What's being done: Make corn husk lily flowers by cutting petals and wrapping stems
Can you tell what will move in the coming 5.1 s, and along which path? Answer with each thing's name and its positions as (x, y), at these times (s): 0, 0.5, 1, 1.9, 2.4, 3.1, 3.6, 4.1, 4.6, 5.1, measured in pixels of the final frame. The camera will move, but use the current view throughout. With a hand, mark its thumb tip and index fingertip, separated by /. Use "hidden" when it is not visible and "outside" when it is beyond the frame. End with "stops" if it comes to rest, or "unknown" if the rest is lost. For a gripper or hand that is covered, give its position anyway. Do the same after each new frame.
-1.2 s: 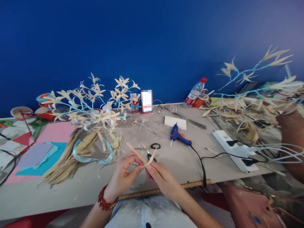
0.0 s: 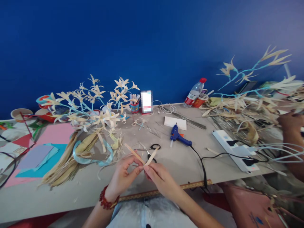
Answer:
thin wooden stick: (138, 157) (150, 156) (165, 126) (161, 127) stops
pale corn husk strip: (150, 160) (149, 171) (141, 146) (137, 150) (125, 145) (135, 145) (136, 146) (138, 146) (137, 146) (134, 148)
black-handled scissors: (148, 151) (148, 151) (148, 151) (150, 153) (151, 154) (151, 165) (147, 162) (148, 162) (148, 162) (153, 170)
left hand: (143, 166)/(141, 168) (141, 168)/(140, 172) (138, 153)/(137, 153) (138, 155)/(137, 156) (126, 148)/(125, 149) (133, 144)/(132, 146) (136, 145)/(136, 149) (138, 145)/(137, 148) (138, 146)/(137, 149) (134, 146)/(133, 149)
right hand: (145, 166)/(149, 179) (161, 167)/(170, 184) (165, 136)/(164, 125) (145, 161)/(145, 157) (158, 158)/(156, 156) (154, 178)/(154, 170) (149, 170)/(151, 168) (151, 169)/(152, 169) (147, 170)/(153, 171) (158, 179)/(159, 176)

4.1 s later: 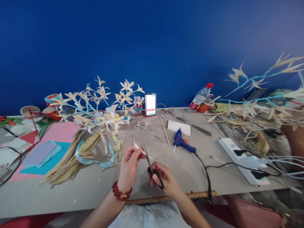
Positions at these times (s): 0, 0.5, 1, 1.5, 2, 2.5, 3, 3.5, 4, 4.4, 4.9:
black-handled scissors: (151, 167) (150, 168) (155, 176) (156, 178) (157, 176) (158, 176) (159, 169) (158, 160) (158, 160) (157, 161) (156, 163)
left hand: (141, 149)/(140, 152) (141, 150)/(139, 153) (137, 150)/(136, 153) (139, 153)/(137, 157) (141, 153)/(138, 157) (141, 153)/(139, 158) (140, 152)/(138, 157) (147, 159)/(144, 164) (147, 162)/(145, 166) stops
right hand: (154, 175)/(154, 175) (149, 176)/(155, 177) (160, 187)/(161, 182) (159, 189)/(164, 184) (157, 186)/(165, 181) (156, 189)/(166, 181) (162, 181)/(164, 177) (150, 169)/(156, 163) (151, 171)/(157, 165) (150, 171)/(155, 165) (151, 174)/(153, 167)

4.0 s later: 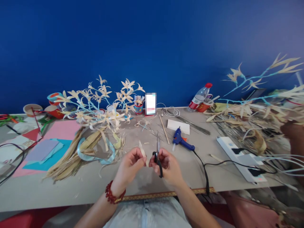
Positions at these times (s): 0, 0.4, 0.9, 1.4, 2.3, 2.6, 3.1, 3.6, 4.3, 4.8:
black-handled scissors: (158, 156) (156, 156) (155, 159) (157, 159) (156, 159) (158, 160) (156, 160) (162, 157) (158, 159) (149, 169)
right hand: (151, 166)/(157, 160) (150, 166)/(155, 160) (150, 169)/(153, 162) (152, 168)/(155, 161) (151, 168)/(153, 163) (152, 167)/(154, 162) (152, 169)/(153, 162) (153, 162)/(159, 159) (150, 164)/(156, 160) (150, 181)/(151, 177)

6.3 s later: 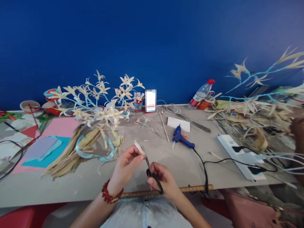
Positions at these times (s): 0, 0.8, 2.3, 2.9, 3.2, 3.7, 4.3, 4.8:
pale corn husk strip: (140, 149) (140, 147) (141, 146) (140, 145) (142, 146) (142, 147) (142, 149) (144, 154)
left hand: (144, 155)/(144, 156) (144, 155)/(143, 157) (143, 155)/(142, 159) (142, 152)/(140, 160) (142, 154)/(142, 162) (143, 154)/(142, 162) (143, 155)/(142, 163) (145, 152)/(144, 159)
right hand: (149, 181)/(153, 177) (149, 179)/(156, 176) (150, 181)/(156, 178) (148, 183)/(155, 179) (149, 183)/(156, 179) (150, 183)/(157, 178) (151, 182)/(157, 179) (150, 173)/(158, 173)

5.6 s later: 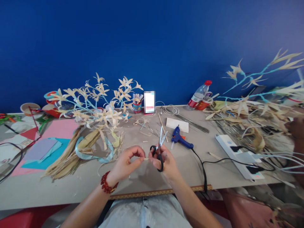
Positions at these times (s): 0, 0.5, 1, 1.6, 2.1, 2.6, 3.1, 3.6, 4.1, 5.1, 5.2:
pale corn husk strip: (145, 159) (142, 153) (138, 151) (139, 151) (139, 151) (140, 153) (140, 154) (140, 155) (139, 156) (139, 155) (139, 153)
black-handled scissors: (159, 149) (160, 149) (152, 167) (151, 168) (152, 169) (151, 169) (151, 169) (152, 169) (153, 169) (155, 157) (155, 158)
left hand: (144, 157)/(144, 160) (142, 154)/(142, 156) (139, 152)/(139, 155) (141, 153)/(140, 156) (141, 152)/(139, 156) (142, 156)/(139, 160) (142, 156)/(139, 160) (142, 157)/(139, 161) (142, 157)/(139, 161) (139, 153)/(138, 157) (139, 152)/(138, 156)
right hand: (149, 159)/(154, 152) (148, 156)/(152, 152) (150, 181)/(155, 175) (148, 182)/(157, 175) (150, 180)/(158, 176) (149, 183)/(157, 176) (149, 182)/(157, 177) (150, 181)/(158, 177) (151, 180)/(160, 176) (162, 165)/(162, 157) (159, 158)/(157, 152)

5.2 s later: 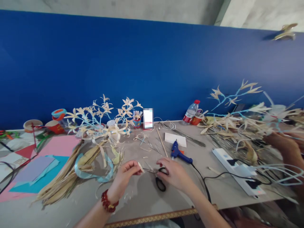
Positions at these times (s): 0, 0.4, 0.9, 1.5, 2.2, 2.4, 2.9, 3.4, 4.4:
pale corn husk strip: (141, 167) (141, 164) (143, 163) (148, 162) (147, 162) stops
left hand: (141, 166)/(140, 171) (141, 162)/(139, 165) (142, 163)/(143, 165) (136, 162)/(137, 165) (139, 162)/(141, 165) (142, 163)/(144, 167) (141, 164)/(143, 166) (140, 163)/(142, 164) (138, 161)/(140, 165)
right hand: (160, 174)/(157, 167) (143, 165)/(141, 165) (145, 161)/(145, 164) (150, 162)/(150, 164) (150, 162)/(149, 164) (146, 164)/(145, 166) (148, 164)/(147, 166) (149, 164)/(147, 165) (149, 162)/(148, 163)

